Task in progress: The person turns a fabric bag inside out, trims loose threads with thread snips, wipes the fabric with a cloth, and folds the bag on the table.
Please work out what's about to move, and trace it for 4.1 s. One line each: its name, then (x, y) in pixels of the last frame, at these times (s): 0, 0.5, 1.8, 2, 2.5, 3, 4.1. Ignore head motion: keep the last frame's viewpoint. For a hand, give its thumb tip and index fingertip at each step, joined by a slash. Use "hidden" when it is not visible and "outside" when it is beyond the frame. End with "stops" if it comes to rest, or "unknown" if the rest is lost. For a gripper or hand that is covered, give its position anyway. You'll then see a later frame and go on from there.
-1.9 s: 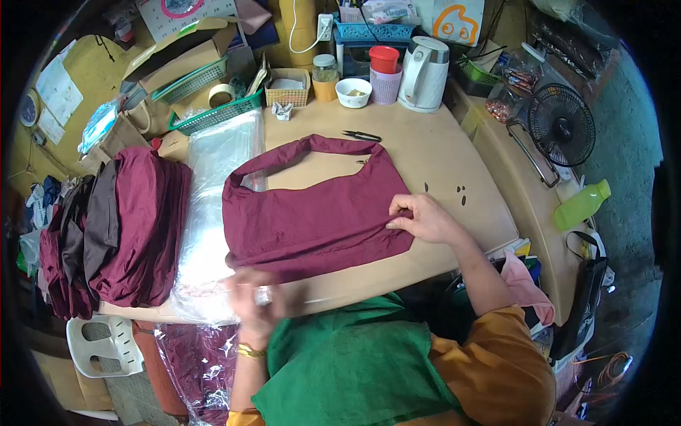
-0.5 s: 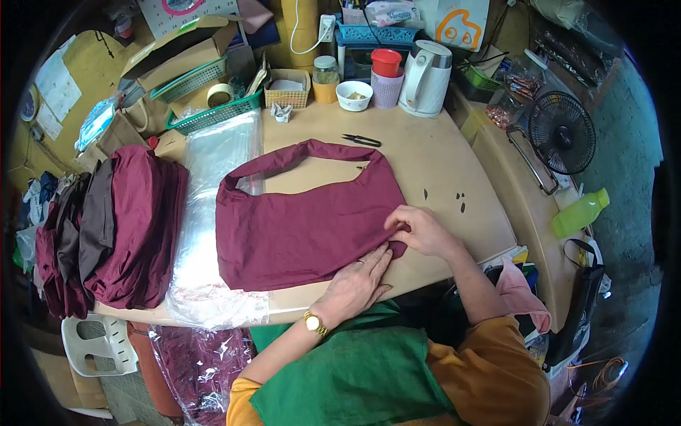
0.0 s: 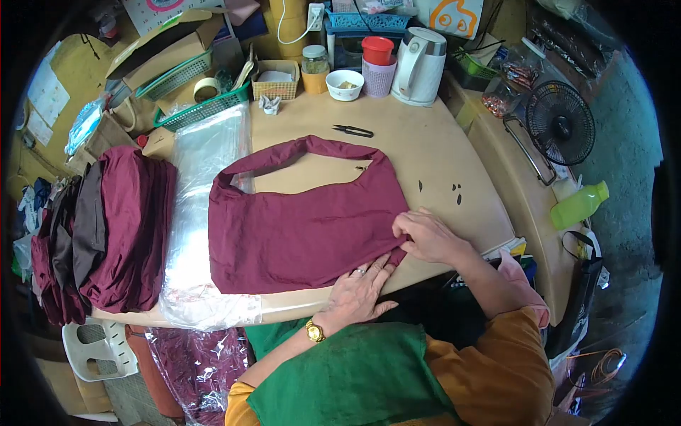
maroon fabric shoulder bag: (303, 232) (305, 234) (296, 233) (298, 236) (292, 236) (300, 242) (302, 262)
small white wiping cloth: (269, 104) (269, 104) (269, 104) (269, 104) (266, 103) (284, 151) (286, 223)
left hand: (392, 305)/(391, 262) (387, 312)/(380, 272) (220, 306)/(227, 303) (249, 256)/(237, 223) (309, 244)/(283, 213) (312, 252)/(294, 219) (326, 263)/(308, 233)
right hand: (406, 239)/(403, 236) (364, 250)/(367, 219) (356, 251)/(357, 209) (351, 256)/(343, 210) (269, 101)/(271, 99) (280, 149)/(290, 144) (300, 224)/(293, 224)

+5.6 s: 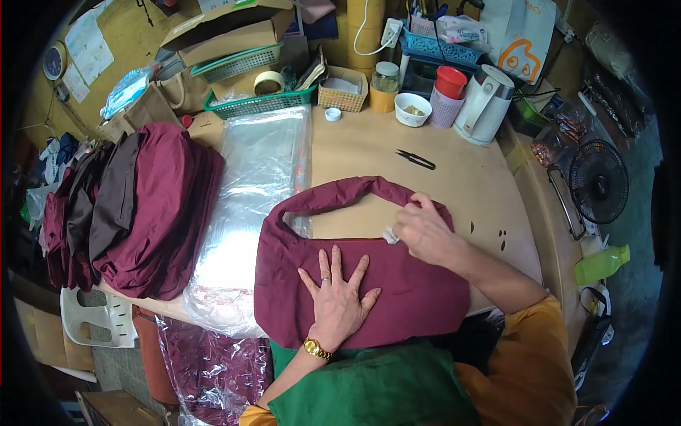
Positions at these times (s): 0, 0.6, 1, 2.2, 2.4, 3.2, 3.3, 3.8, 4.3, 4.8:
small white wiping cloth: (392, 234) (363, 245) (383, 208) (371, 256) (360, 259) (375, 258) (390, 251) (351, 258) (380, 259) (362, 258)
left hand: (377, 291)/(364, 257) (379, 290)/(364, 257) (369, 276)/(358, 241) (362, 286)/(357, 265) (360, 287)/(353, 265) (360, 287)/(353, 266) (360, 285)/(354, 264) stops
right hand: (398, 237)/(392, 235) (373, 246)/(366, 245) (391, 211)/(389, 209) (377, 258)/(376, 261) (367, 260)/(364, 264) (383, 259)/(380, 261) (392, 250)/(387, 252) (361, 257)/(359, 260) (388, 262)/(385, 266) (373, 262)/(371, 266)

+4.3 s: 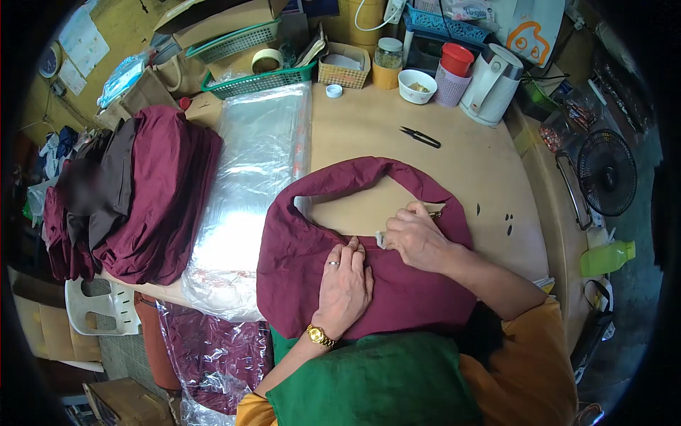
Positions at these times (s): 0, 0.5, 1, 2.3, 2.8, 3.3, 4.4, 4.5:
maroon fabric shoulder bag: (365, 278) (364, 277) (363, 278) (361, 279) (374, 280) (366, 281) (372, 289) (373, 290)
small white wiping cloth: (381, 240) (362, 238) (356, 241) (357, 252) (350, 240) (287, 240) (313, 237) (330, 209)
left hand: (366, 269)/(361, 246) (366, 269)/(360, 246) (366, 270)/(358, 247) (320, 241)/(313, 231) (308, 240)/(290, 216) (305, 257)/(285, 210) (303, 253)/(293, 205) (313, 252)/(304, 210)
right hand: (390, 243)/(387, 248) (374, 242)/(372, 247) (370, 242)/(369, 247) (368, 257)/(366, 250) (361, 245)/(361, 243) (297, 239)/(296, 239) (325, 237)/(326, 234) (334, 218)/(341, 215)

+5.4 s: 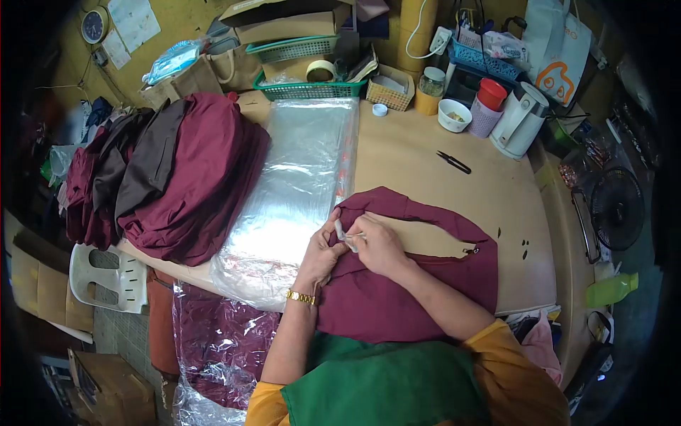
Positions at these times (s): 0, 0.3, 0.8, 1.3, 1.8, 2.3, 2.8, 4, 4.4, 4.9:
maroon fabric shoulder bag: (402, 293) (402, 293) (385, 287) (367, 286) (362, 289) (363, 292) (363, 293) (366, 294) (370, 294) (374, 293)
small white wiping cloth: (344, 234) (339, 223) (408, 201) (401, 175) (410, 232) (408, 221) (416, 211) (421, 213) (425, 218) (433, 218)
left hand: (349, 247)/(340, 210) (348, 249)/(343, 211) (433, 263)/(434, 241) (397, 270)/(401, 241) (398, 268)/(402, 243) (401, 270)/(401, 243) (403, 261)/(399, 236) (414, 227)/(404, 239) (407, 238)/(405, 236) (410, 234)/(410, 228)
right hand: (352, 229)/(357, 230) (345, 226)/(349, 225) (414, 206)/(416, 204) (405, 165)/(405, 165) (420, 234)/(416, 234) (415, 227)/(412, 228) (415, 216)/(416, 210) (416, 213)/(418, 212) (420, 218)/(420, 215) (425, 221)/(425, 217)

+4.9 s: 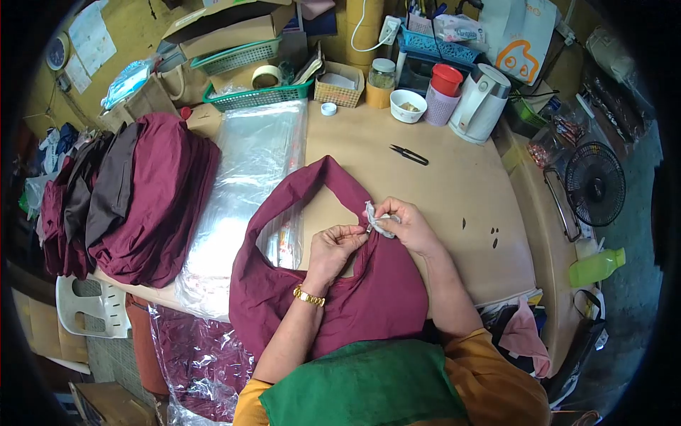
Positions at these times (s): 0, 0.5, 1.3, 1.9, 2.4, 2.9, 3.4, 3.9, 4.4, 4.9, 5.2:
maroon fabric shoulder bag: (330, 300) (330, 302) (331, 301) (330, 301) (337, 272) (361, 236) (359, 249) (361, 243) (357, 261) (351, 252) (353, 253)
small white wiping cloth: (377, 220) (358, 233) (370, 180) (363, 133) stops
left hand: (362, 236)/(362, 230) (363, 244)/(340, 210) (365, 245)/(348, 212) (339, 252)/(337, 229) (224, 209)/(227, 200) (310, 313)/(313, 282) (287, 296)/(286, 295) (353, 290)/(342, 249) (297, 165)/(306, 174) (243, 199)/(267, 187) (243, 190)/(277, 180)
right hand: (376, 221)/(375, 218) (362, 234)/(363, 229) (374, 177)/(375, 180) (379, 152)/(397, 132) (415, 207)/(420, 179) (451, 246)/(450, 225) (458, 261)/(461, 258) (403, 265)/(409, 230) (416, 157)/(387, 175) (438, 180)/(414, 167) (435, 176)/(409, 165)

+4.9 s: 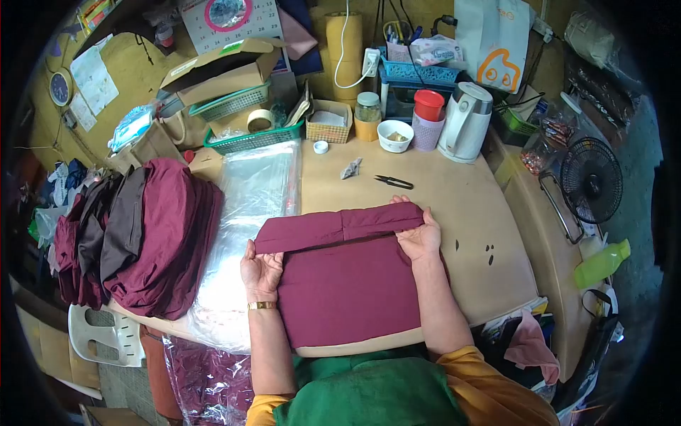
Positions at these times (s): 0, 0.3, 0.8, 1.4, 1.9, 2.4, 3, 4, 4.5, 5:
maroon fabric shoulder bag: (346, 282) (346, 284) (335, 288) (302, 282) (294, 282) (292, 282) (294, 285) (300, 279) stops
left hand: (245, 239)/(266, 227) (244, 231)/(274, 220) (336, 287)/(351, 271) (374, 263)/(361, 280) (336, 245)/(335, 254) (345, 259)/(348, 271) (343, 248)/(333, 271) (373, 261)/(368, 282) (373, 265)/(367, 285) (379, 275)/(371, 292)
right hand: (427, 206)/(403, 196) (423, 203)/(397, 195) (407, 209)/(406, 211) (380, 240)/(385, 253) (363, 245)/(368, 251) (364, 239)/(366, 249) (357, 242)/(363, 255) (364, 231)/(366, 245) stops

